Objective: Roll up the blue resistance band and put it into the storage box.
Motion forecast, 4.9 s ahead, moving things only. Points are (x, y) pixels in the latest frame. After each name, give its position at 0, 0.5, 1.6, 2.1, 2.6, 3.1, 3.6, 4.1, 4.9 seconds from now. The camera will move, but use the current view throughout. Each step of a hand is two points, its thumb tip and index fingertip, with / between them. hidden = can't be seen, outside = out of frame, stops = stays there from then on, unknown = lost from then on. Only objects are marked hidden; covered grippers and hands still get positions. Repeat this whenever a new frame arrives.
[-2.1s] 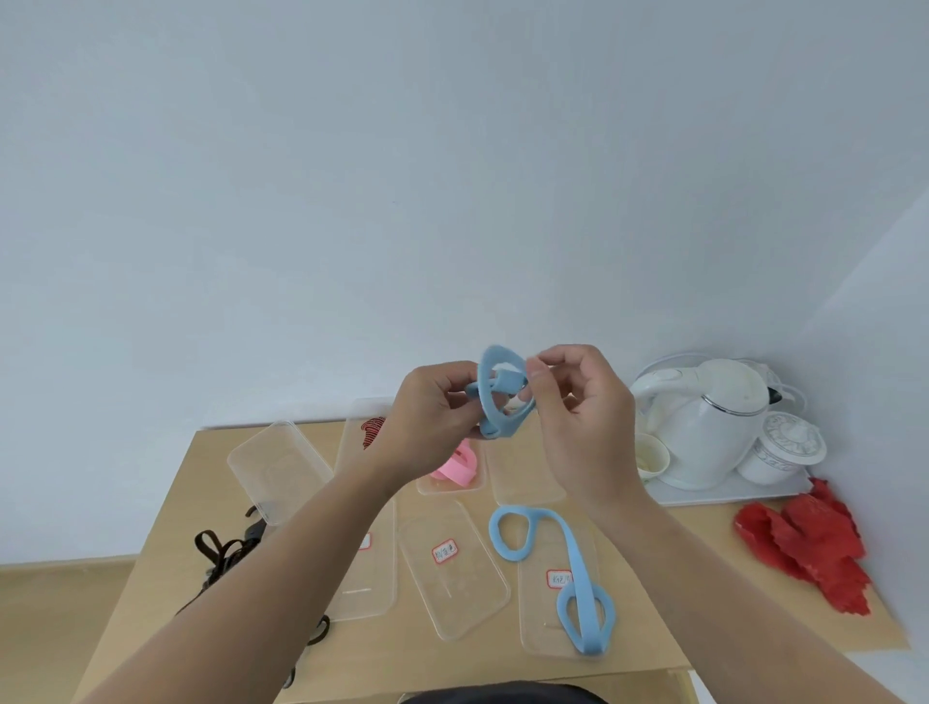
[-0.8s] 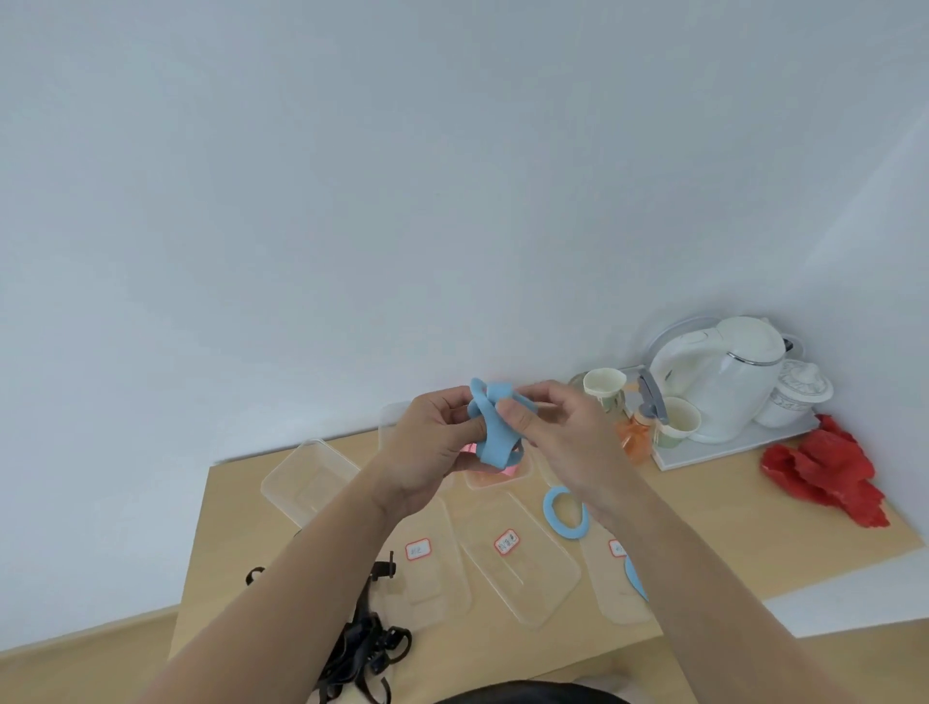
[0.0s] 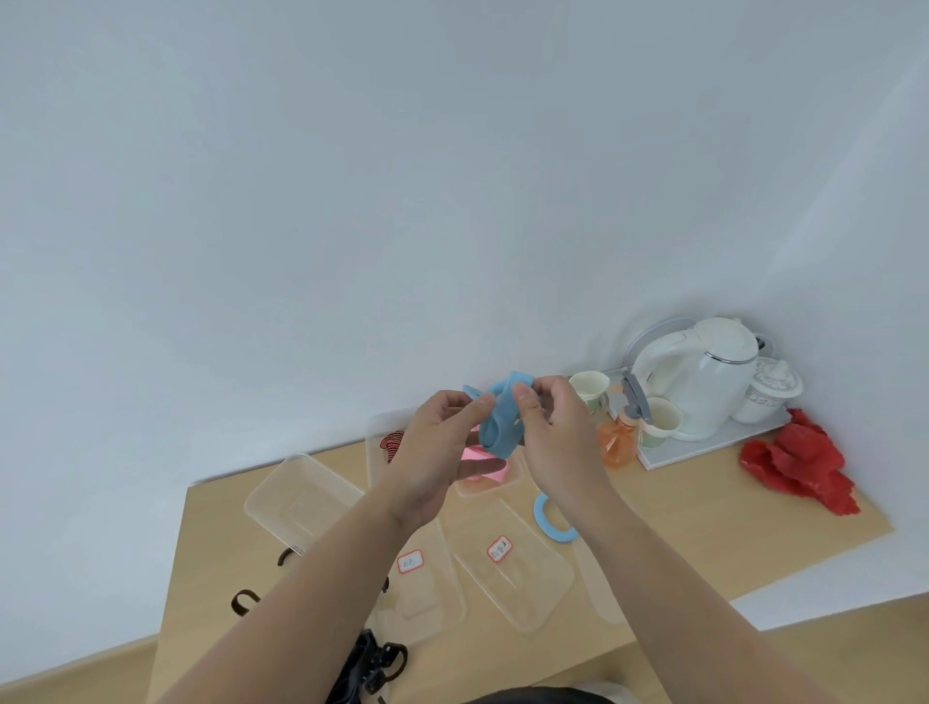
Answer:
light blue resistance band: (502, 412) (527, 411) (549, 440) stops
light blue resistance band: (549, 521) (549, 521) (549, 521) (549, 521) (598, 527) (637, 522) (686, 485) (681, 410) (667, 338)
left hand: (492, 398)/(489, 412) (539, 421)/(523, 400) (532, 425)/(537, 436) (546, 481)/(540, 483) (574, 507)/(571, 510) (623, 483)/(627, 489) (687, 456)/(690, 458) (699, 393)/(681, 393) (664, 281)/(663, 257)
right hand: (524, 381)/(520, 387) (562, 384)/(545, 399) (573, 469)/(561, 453) (578, 467)/(577, 467) (577, 505)/(577, 509) (641, 482)/(640, 493) (691, 451)/(679, 448) (695, 404)/(694, 400) (684, 282)/(681, 271)

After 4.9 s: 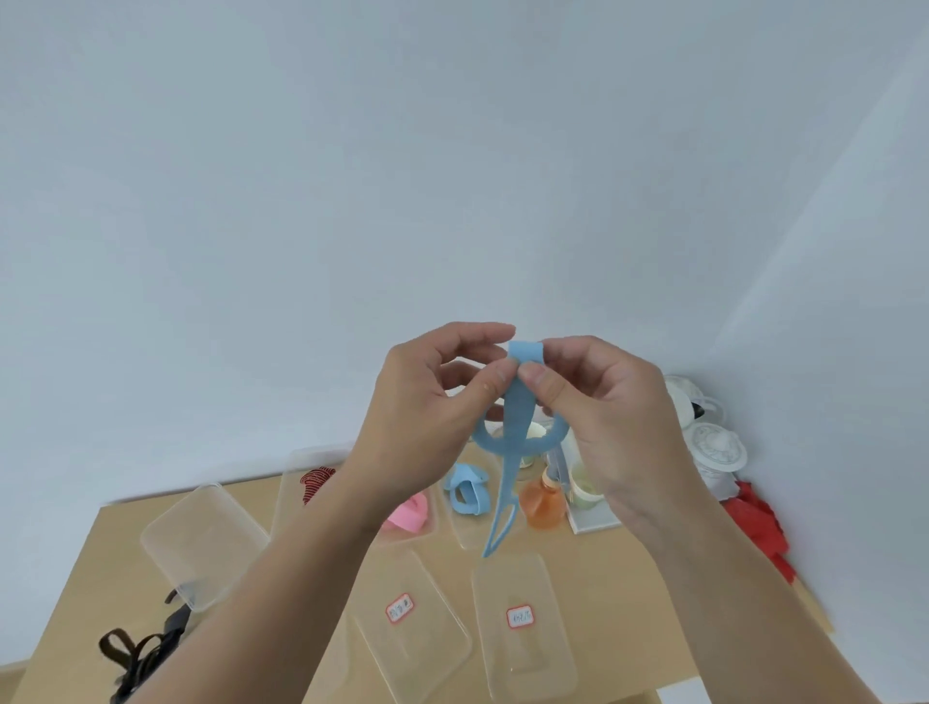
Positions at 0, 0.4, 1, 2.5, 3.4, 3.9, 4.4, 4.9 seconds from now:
light blue resistance band: (518, 421) (457, 434) (460, 417) (432, 431) (429, 417) (447, 419) (459, 429) (445, 429)
left hand: (504, 363)/(510, 337) (456, 372)/(466, 358) (454, 443)/(467, 428) (438, 422)/(450, 429) (436, 418)/(441, 416) (459, 445)/(461, 430) (461, 448)/(470, 434) (444, 439)/(460, 413)
right hand: (529, 366)/(524, 355) (474, 382)/(475, 375) (476, 360)/(476, 353) (458, 450)/(444, 455) (479, 461)/(449, 452) (473, 414)/(483, 452) (497, 398)/(489, 396) (483, 398)/(464, 399)

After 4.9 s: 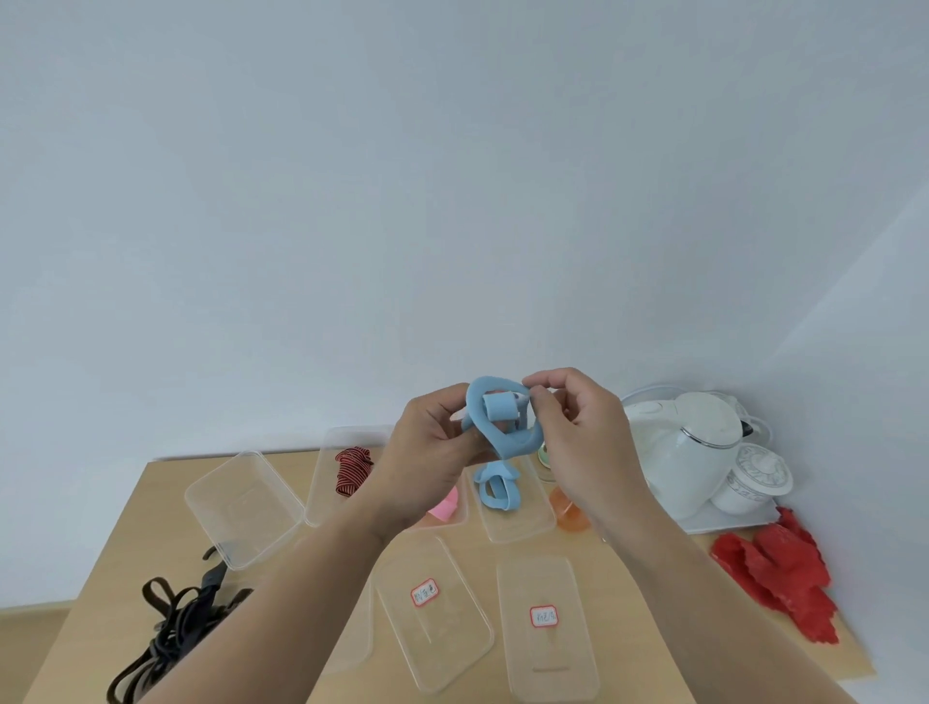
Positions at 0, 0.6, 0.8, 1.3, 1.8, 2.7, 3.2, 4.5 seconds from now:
light blue resistance band: (502, 415) (488, 420) (482, 412) (487, 417) (501, 414) (494, 424) (500, 477) (502, 472)
left hand: (500, 426)/(518, 401) (493, 430)/(503, 410) (484, 425)/(502, 402) (484, 385)/(514, 411) (469, 396)/(495, 419) (489, 429)/(481, 404) (489, 468)/(492, 463) (481, 486)/(484, 485)
right hand: (541, 388)/(523, 388) (532, 408)/(506, 389) (509, 408)/(489, 385) (496, 405)/(502, 406) (526, 391)/(523, 390) (538, 393)/(530, 399) (538, 468)/(536, 476) (499, 519)/(510, 537)

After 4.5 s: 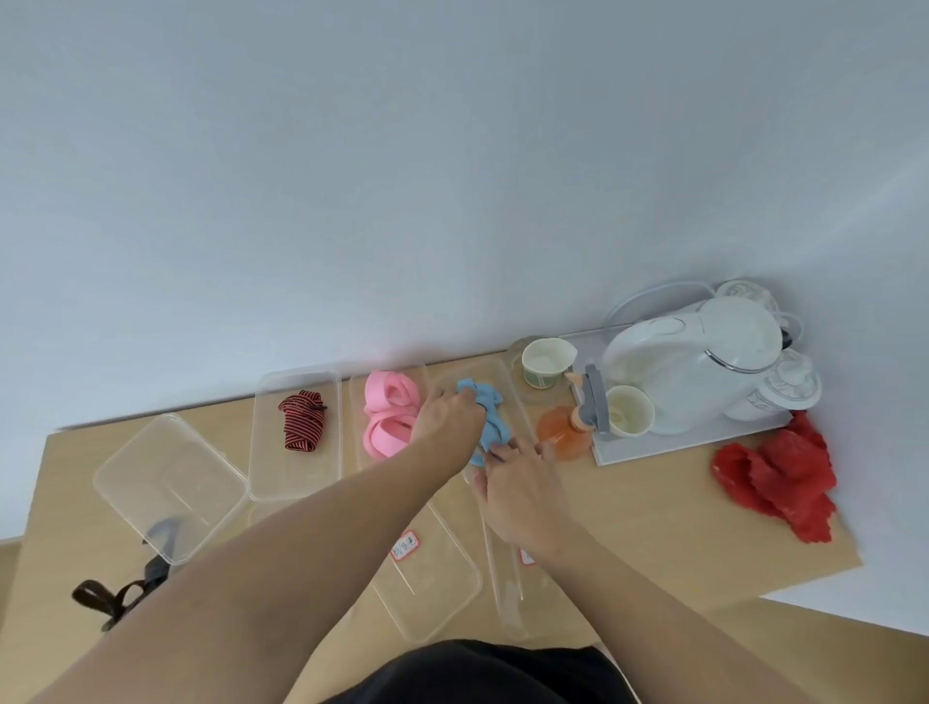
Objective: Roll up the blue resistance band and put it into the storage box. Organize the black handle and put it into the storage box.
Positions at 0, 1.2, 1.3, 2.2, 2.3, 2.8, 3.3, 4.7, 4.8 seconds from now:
light blue resistance band: (480, 401) (487, 445) stops
black strap with hooks: hidden (139, 643) (139, 643) (89, 644) (72, 633) outside outside outside outside
tangled bundle of black straps: (116, 598) (184, 649) (188, 645) (167, 688) (146, 695) (143, 666) stops
left hand: (457, 422)/(461, 417) outside/(168, 687) outside/(132, 677) (46, 663)/(59, 646) (8, 630)/(10, 619) outside outside outside outside
right hand: (479, 467)/(494, 477) (331, 642)/(338, 636) (275, 668)/(274, 649) (88, 602)/(94, 634) (71, 601)/(74, 634) outside outside outside outside

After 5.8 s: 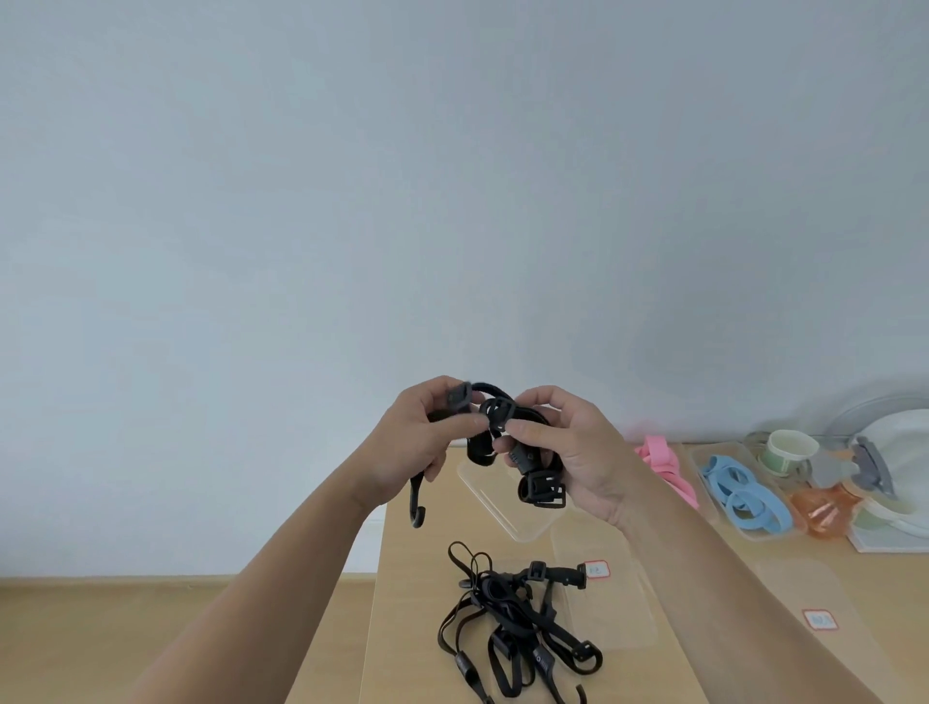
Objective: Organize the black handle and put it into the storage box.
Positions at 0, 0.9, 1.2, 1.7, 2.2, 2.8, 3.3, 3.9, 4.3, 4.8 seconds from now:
black strap with hooks: (504, 428) (507, 416) (510, 420) (501, 409) (486, 405) (485, 418) (478, 403) (485, 410) stops
left hand: (480, 417)/(480, 414) (503, 410)/(498, 417) (502, 418)/(482, 431) (505, 405)/(486, 414) (480, 390)/(480, 403) (480, 435)/(484, 417) (467, 400)/(493, 376) (462, 426)/(498, 406) (468, 414)/(506, 386) (481, 409)/(506, 399)
right hand: (507, 427)/(513, 410) (516, 404)/(534, 384) (522, 424)/(536, 393) (519, 420)/(530, 397) (504, 410)/(511, 401) (497, 391)/(497, 392) (500, 416)/(499, 402) (524, 392)/(519, 387) (489, 433)/(504, 447) (472, 442)/(483, 404)

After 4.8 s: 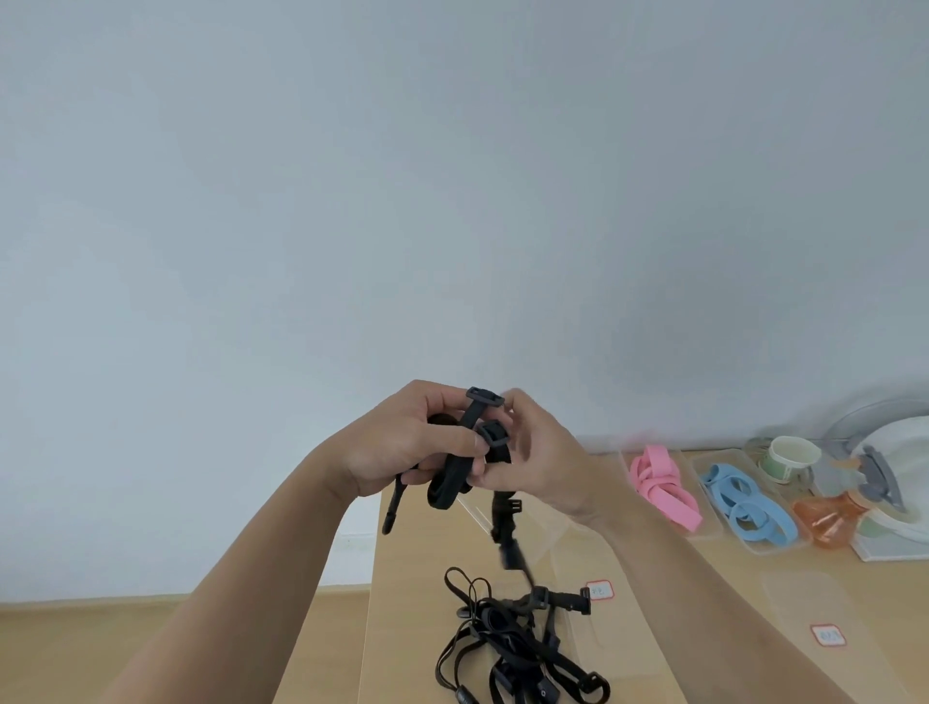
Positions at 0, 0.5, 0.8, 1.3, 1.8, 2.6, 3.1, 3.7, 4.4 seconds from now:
black strap with hooks: (482, 447) (416, 455) (410, 461) (438, 430) (433, 455) (427, 430) (426, 418) (446, 395) (437, 392)
left hand: (481, 445)/(508, 432) (332, 373)/(366, 352) (350, 375)/(382, 341) (394, 409)/(400, 352) (423, 419)/(415, 447) (402, 364)/(390, 402) (387, 379)/(408, 357) (387, 341)/(410, 332) (381, 362)/(398, 321)
right hand: (472, 480)/(481, 433) (426, 512)/(444, 478) (394, 546)/(411, 488) (421, 398)/(412, 420) (407, 405)/(426, 467) (425, 416)/(427, 484) (434, 397)/(408, 439) (429, 411)/(434, 403) (415, 400)/(417, 379)

